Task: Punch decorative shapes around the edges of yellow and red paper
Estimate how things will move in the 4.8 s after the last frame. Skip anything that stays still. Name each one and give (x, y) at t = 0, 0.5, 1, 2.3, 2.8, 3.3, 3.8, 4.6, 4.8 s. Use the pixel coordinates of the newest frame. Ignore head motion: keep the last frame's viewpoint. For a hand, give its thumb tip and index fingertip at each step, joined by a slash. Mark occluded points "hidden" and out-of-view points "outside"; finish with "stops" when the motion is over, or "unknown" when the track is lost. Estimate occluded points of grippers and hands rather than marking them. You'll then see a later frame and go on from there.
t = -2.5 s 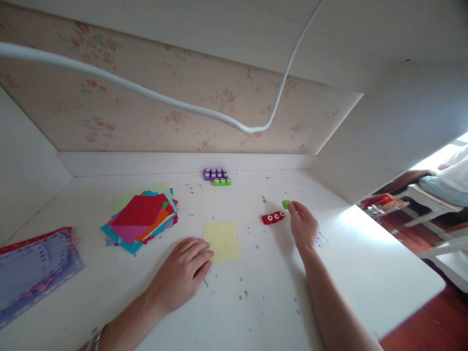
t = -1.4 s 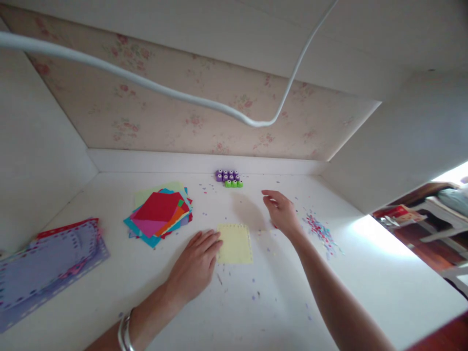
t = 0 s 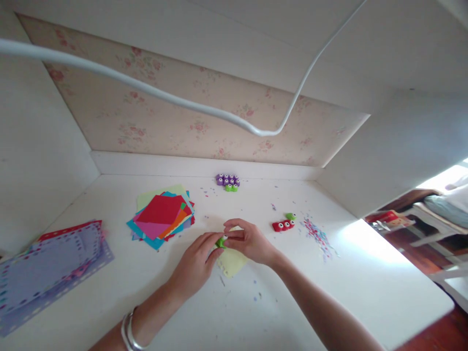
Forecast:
yellow paper square: (233, 259) (235, 258) (238, 261) (243, 242) (242, 245) (242, 247) (241, 250) (239, 253) (239, 257)
right hand: (226, 244)/(225, 228) (243, 238)/(242, 225) (251, 239)/(249, 239) (250, 235)/(249, 229) (250, 239)/(247, 233) (249, 239)/(247, 235) (249, 241)/(246, 236) (247, 242)/(245, 238) (245, 248)/(243, 241)

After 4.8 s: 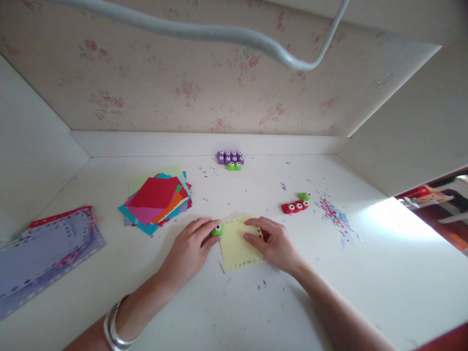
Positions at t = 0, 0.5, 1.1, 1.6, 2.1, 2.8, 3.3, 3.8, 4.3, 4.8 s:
green craft punch: (217, 230) (220, 229) (222, 229) (222, 229) (225, 232) (221, 242) (222, 233) (243, 243) (302, 195) (298, 196)
left hand: (217, 235)/(221, 223) (213, 235)/(217, 225) (216, 235)/(219, 225) (217, 236)/(219, 224) (217, 238)/(229, 228) (216, 240)/(226, 231) (216, 235)/(217, 219) (228, 247)/(230, 231) (223, 245)/(230, 234) (222, 244)/(229, 235)
right hand: (246, 234)/(244, 226) (244, 242)/(239, 228) (244, 244)/(239, 229) (243, 244)/(238, 229) (243, 244)/(238, 229) (242, 246)/(239, 231) (249, 241)/(243, 223) (248, 241)/(241, 239) (304, 190)/(301, 192) (298, 190)/(297, 188)

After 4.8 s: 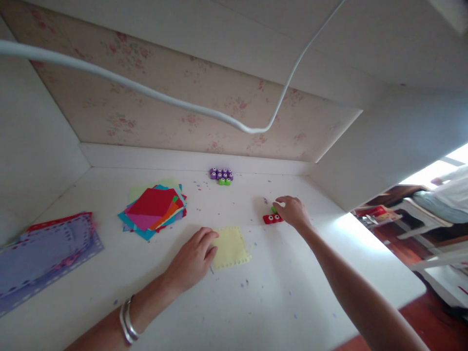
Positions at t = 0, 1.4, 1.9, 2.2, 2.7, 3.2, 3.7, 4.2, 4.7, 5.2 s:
yellow paper square: (229, 248) (229, 248) (233, 241) (235, 232) (238, 229) (236, 235) stops
green craft punch: (227, 182) (217, 243) (211, 238) stops
left hand: (213, 246)/(219, 238) (216, 248)/(221, 237) (211, 240)/(216, 229) stops
right hand: (276, 204)/(275, 202) (219, 248)/(215, 223) (240, 236)/(239, 225) (248, 225)/(248, 225) (250, 222)/(249, 218) (245, 227)/(244, 223) stops

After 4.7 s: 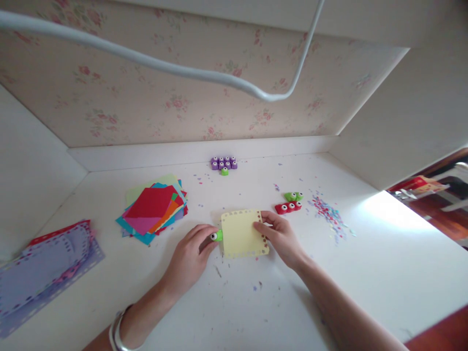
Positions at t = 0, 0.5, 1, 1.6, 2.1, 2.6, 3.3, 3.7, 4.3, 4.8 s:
yellow paper square: (244, 233) (242, 236) (237, 243) (236, 249) stops
left hand: (214, 241)/(219, 231) (215, 241)/(219, 230) (215, 241)/(216, 230) (213, 244)/(214, 230) (215, 246)/(216, 234) (215, 246)/(216, 235) (214, 243)/(216, 234) (215, 244)/(216, 233) (220, 240)/(229, 233) (218, 246)/(226, 235)
right hand: (254, 223)/(252, 219) (252, 225)/(249, 221) (250, 233)/(249, 212) (244, 249)/(235, 236) (244, 249)/(235, 236) (246, 247)/(235, 235) (247, 245)/(235, 236) (247, 247)/(236, 237) stops

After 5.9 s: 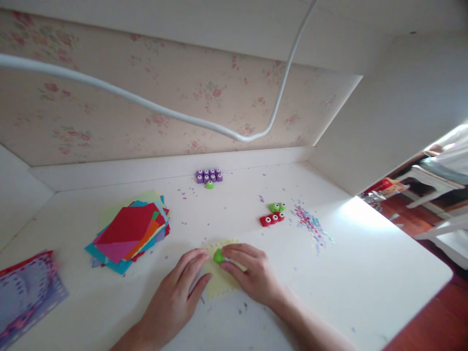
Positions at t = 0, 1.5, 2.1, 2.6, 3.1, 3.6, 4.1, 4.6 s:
yellow paper square: (222, 270) (224, 268) (237, 241) (234, 240) (228, 245) stops
green craft punch: (219, 256) (268, 210) stops
green craft punch: (209, 184) (209, 185) (206, 191) (201, 245) (202, 248) stops
left hand: (205, 275)/(210, 257) (203, 195)/(212, 186) (205, 199)/(206, 199) (197, 252)/(203, 241) (199, 256)/(202, 244) stops
right hand: (226, 263)/(219, 254) (225, 269)/(230, 233) (239, 242)/(246, 216) (239, 246)/(236, 236) (231, 251)/(228, 241) stops

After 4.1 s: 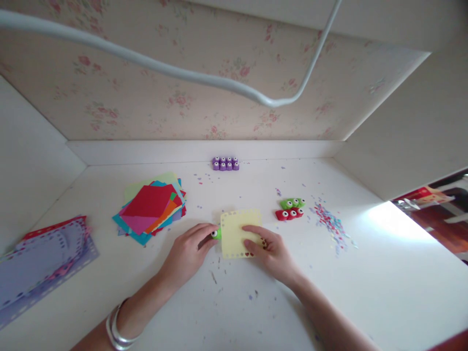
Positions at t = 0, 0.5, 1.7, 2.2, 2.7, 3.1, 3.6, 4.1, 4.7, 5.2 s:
yellow paper square: (242, 234) (242, 233) (236, 248) stops
green craft punch: (217, 234) (217, 233) (220, 236) (222, 239) (220, 238) (221, 239) (222, 238) (223, 238) (217, 243) (236, 208)
left hand: (215, 239)/(219, 228) (215, 240)/(219, 229) (214, 244)/(219, 234) (215, 246)/(221, 237) (214, 244)/(220, 238) (214, 245)/(222, 239) (218, 246)/(224, 234) (217, 246)/(228, 243) (210, 249)/(218, 239) (235, 209)/(240, 205)
right hand: (246, 241)/(242, 230) (246, 240)/(242, 230) (247, 246)/(238, 235) (249, 248)/(237, 236) (248, 249)/(236, 236) (247, 249)/(237, 237) (248, 249)/(236, 236) (248, 248)/(236, 237) (247, 249)/(238, 239) (249, 251)/(239, 241)

